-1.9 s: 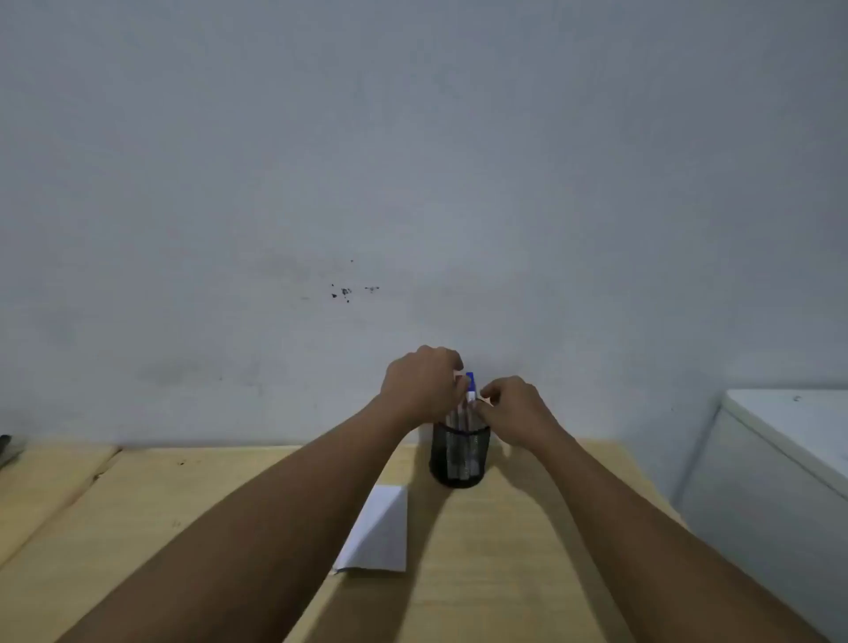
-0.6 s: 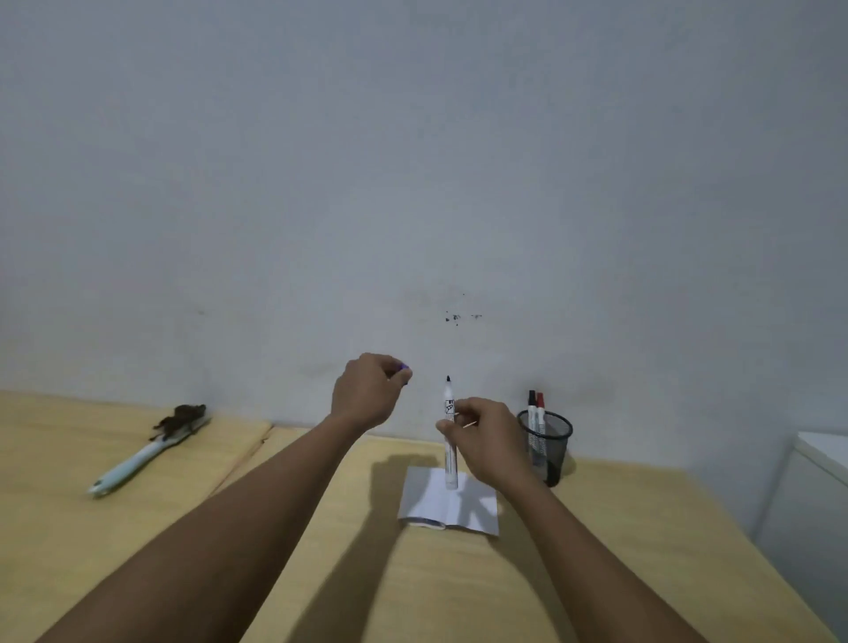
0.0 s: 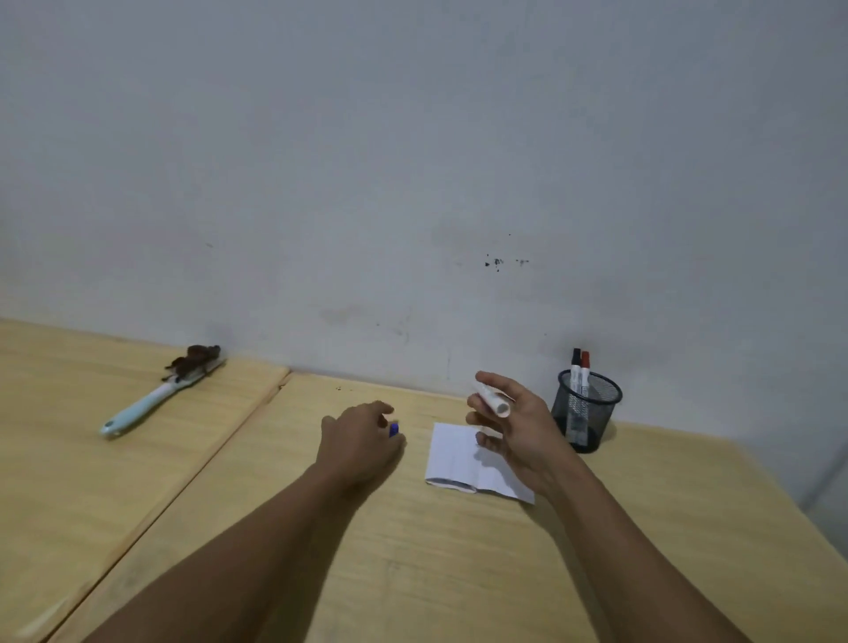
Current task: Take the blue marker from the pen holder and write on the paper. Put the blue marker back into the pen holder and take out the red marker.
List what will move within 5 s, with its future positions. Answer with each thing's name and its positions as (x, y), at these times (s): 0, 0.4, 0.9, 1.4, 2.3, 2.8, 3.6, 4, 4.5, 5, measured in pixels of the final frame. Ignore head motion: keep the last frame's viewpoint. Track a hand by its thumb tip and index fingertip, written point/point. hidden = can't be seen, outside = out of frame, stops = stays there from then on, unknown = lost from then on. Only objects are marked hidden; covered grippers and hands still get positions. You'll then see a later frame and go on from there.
blue marker: (492, 399) (475, 377) (473, 396) (470, 398) (581, 363) (678, 347) (604, 382) (590, 401) stops
red marker: (584, 395) (584, 395) (584, 395) (584, 395) hidden hidden hidden hidden (592, 326) (574, 332)
blue marker cap: (394, 428) (394, 431) (394, 431) (394, 431) (511, 382) (626, 348) (609, 347) (591, 360) stops
red marker cap: (586, 358) (586, 358) (586, 358) (586, 358) hidden hidden hidden hidden hidden (508, 321)
left hand: (400, 431)/(392, 414) (455, 469)/(450, 436) (451, 483)/(440, 456) (450, 483)/(438, 457) (518, 380)/(510, 384) (646, 353)/(641, 351) (593, 349)/(593, 350) (598, 355)/(599, 350) (585, 282)/(581, 277) (511, 314)/(511, 317)
right hand: (477, 398)/(473, 378) (447, 387)/(448, 398) (444, 403)/(446, 415) (440, 409)/(443, 421) (549, 360)/(541, 373) (676, 337)/(661, 366) (604, 367)/(615, 328) (622, 361)/(612, 334) (607, 345)/(604, 329) (545, 325)/(545, 317)

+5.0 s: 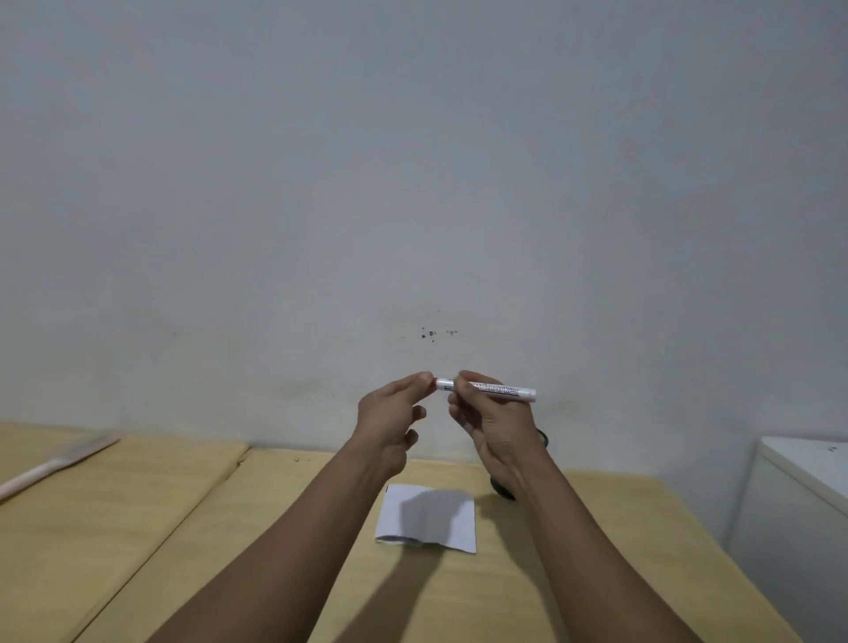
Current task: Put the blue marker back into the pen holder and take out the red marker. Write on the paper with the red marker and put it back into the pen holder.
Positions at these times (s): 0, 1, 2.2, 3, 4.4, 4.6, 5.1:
red marker: (482, 388) (461, 462) (423, 460) (453, 430) (552, 379) (551, 392) (532, 443)
red marker cap: (432, 383) hidden (355, 496) hidden hidden (562, 362) (532, 412)
left hand: (431, 378)/(433, 380) (358, 486)/(356, 467) (400, 538)/(390, 519) (361, 486)/(357, 481) (553, 382)/(541, 377) (519, 393)/(510, 387) (514, 414)/(511, 403)
right hand: (456, 384)/(457, 378) (431, 472)/(433, 460) (398, 463)/(395, 480) (428, 428)/(423, 439) (548, 386)/(547, 376) (545, 386)/(565, 345) (530, 420)/(530, 395)

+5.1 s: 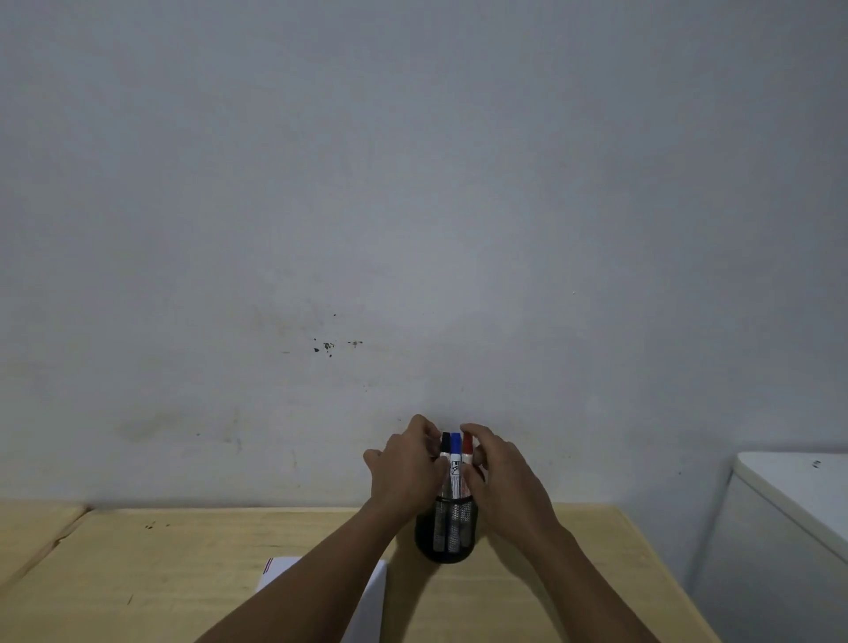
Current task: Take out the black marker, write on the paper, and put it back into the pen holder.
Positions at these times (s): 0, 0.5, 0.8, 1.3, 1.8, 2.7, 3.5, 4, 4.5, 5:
black marker: (443, 488) (414, 420) (392, 434) (337, 501) (318, 567) (326, 522) (325, 527) (346, 493) (377, 480) (450, 448)
black marker cap: (445, 441) (385, 377) (324, 424) (260, 496) (236, 536) (200, 595) (200, 595) (221, 565) (245, 528) (364, 499)
left hand: (443, 448)/(437, 434) (405, 382)/(401, 376) (351, 418)/(355, 425) (251, 476)/(272, 498) (203, 542)/(209, 561) outside/(265, 614) outside/(263, 622) (243, 621)/(247, 572) (231, 537)/(236, 533) (356, 518)/(361, 499)
right hand: (462, 455)/(463, 419) (442, 436)/(446, 422) (411, 446)/(409, 441) (282, 509)/(291, 493) (270, 590)/(269, 567) (280, 534)/(284, 556) (278, 542)/(284, 559) (298, 500)/(298, 516) (321, 484)/(323, 505) (377, 453)/(376, 498)

